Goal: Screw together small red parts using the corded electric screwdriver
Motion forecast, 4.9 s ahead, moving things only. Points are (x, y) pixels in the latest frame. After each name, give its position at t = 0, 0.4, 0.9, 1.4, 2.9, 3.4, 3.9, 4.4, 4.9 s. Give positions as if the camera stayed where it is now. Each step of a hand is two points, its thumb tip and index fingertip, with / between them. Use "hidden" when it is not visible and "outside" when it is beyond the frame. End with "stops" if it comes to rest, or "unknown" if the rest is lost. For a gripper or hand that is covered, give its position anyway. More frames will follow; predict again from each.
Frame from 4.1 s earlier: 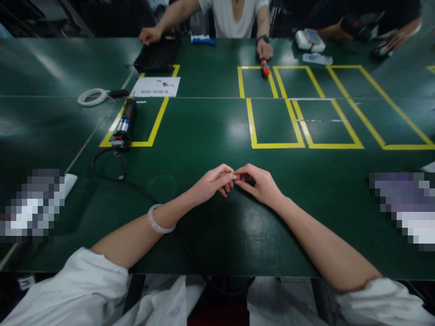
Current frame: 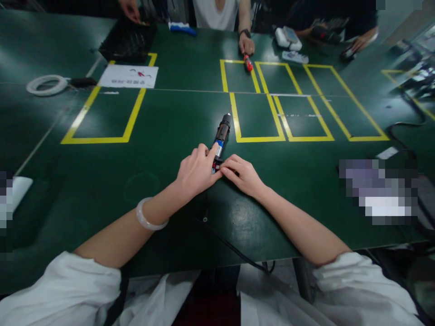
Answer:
black corded electric screwdriver: (220, 143) (214, 145) (134, 123) (81, 117) (77, 119) stops
left hand: (223, 168)/(218, 145) (215, 168)/(210, 145) (144, 145)/(130, 131) (93, 137)/(71, 129) (221, 168)/(226, 153) (220, 164)/(221, 168) (223, 173)/(221, 169) stops

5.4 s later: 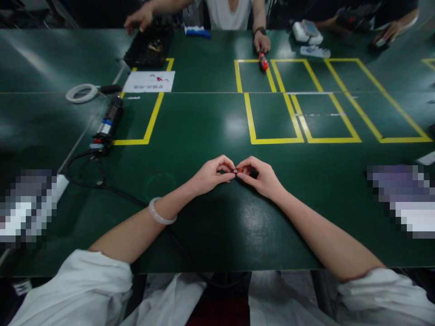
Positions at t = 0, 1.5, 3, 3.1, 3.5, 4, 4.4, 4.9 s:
black corded electric screwdriver: (108, 124) (108, 124) hidden hidden (186, 143) (230, 158) stops

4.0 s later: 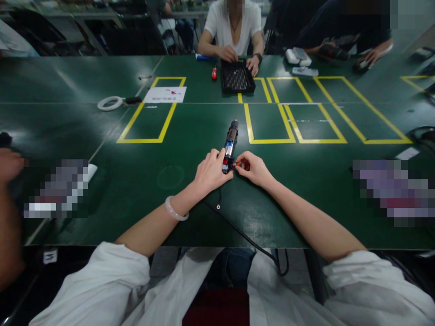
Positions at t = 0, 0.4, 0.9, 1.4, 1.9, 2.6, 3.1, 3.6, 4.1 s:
black corded electric screwdriver: (230, 146) (231, 146) (232, 146) (232, 145) (179, 128) (130, 118) stops
left hand: (231, 172)/(227, 153) (231, 171)/(226, 151) (236, 168)/(227, 149) (232, 167)/(226, 146) (184, 147)/(173, 135) (132, 130)/(119, 132) (208, 139)/(211, 137) (230, 158)/(234, 158) (233, 166)/(232, 163)
right hand: (237, 168)/(237, 165) (235, 167)/(235, 166) (239, 159)/(236, 162) (239, 159)/(237, 161) (241, 158)/(238, 163) (239, 160)/(237, 166) (237, 163)/(236, 163) (233, 169)/(234, 165) (234, 167)/(235, 163)

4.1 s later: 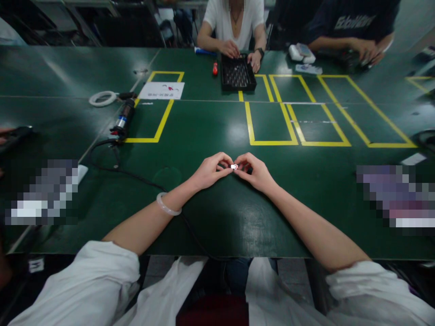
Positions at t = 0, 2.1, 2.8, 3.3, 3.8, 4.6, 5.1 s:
black corded electric screwdriver: (123, 120) (124, 120) (212, 143) (236, 155) stops
left hand: (234, 170)/(233, 166) (139, 139)/(125, 134) (210, 167)/(206, 148) (227, 181)/(228, 159) (227, 181)/(227, 159) (232, 174)/(227, 159) (226, 174)/(223, 154)

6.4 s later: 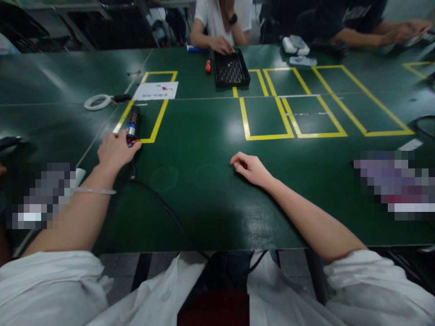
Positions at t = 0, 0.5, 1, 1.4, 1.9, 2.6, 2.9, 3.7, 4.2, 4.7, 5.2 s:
black corded electric screwdriver: (133, 126) (112, 121) stops
left hand: (145, 140)/(130, 136) (119, 139)/(106, 137) (193, 139)/(196, 138) (229, 162)/(233, 150) (229, 168)/(228, 161) (231, 169)/(231, 164) (230, 166)/(230, 162) (224, 160)/(226, 158) (160, 138)/(153, 124) unknown

